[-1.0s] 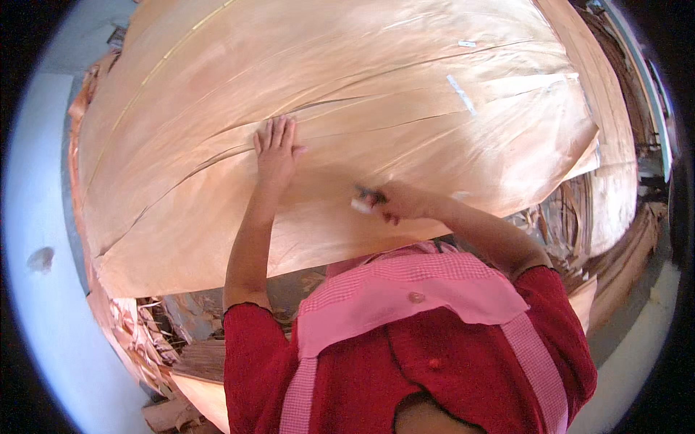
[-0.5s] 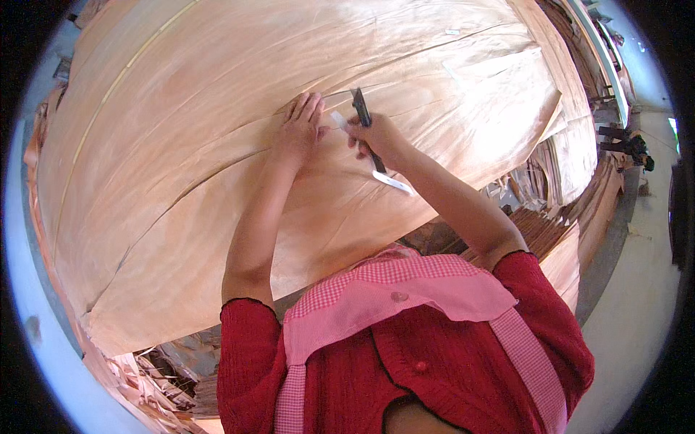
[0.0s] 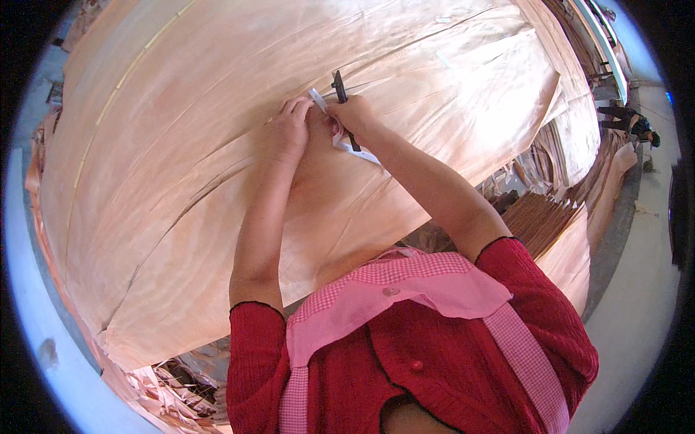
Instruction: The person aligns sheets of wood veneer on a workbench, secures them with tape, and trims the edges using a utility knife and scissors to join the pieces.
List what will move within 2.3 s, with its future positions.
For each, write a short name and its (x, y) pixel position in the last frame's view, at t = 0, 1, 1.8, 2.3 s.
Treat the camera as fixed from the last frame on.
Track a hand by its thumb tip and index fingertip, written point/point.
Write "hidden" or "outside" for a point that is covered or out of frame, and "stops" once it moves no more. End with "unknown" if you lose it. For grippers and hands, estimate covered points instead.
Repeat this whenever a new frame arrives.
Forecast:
black utility knife: (345, 109) (341, 115) (413, 150) (373, 147)
long white tape strip: (342, 141) (333, 139) (390, 164) (367, 164)
left hand: (303, 114)/(310, 99) (304, 113)/(312, 103) (340, 144)/(336, 118) (338, 148)/(344, 127)
right hand: (328, 109)/(328, 118) (319, 112)/(321, 122) (394, 164)/(403, 173) (351, 140)/(350, 147)

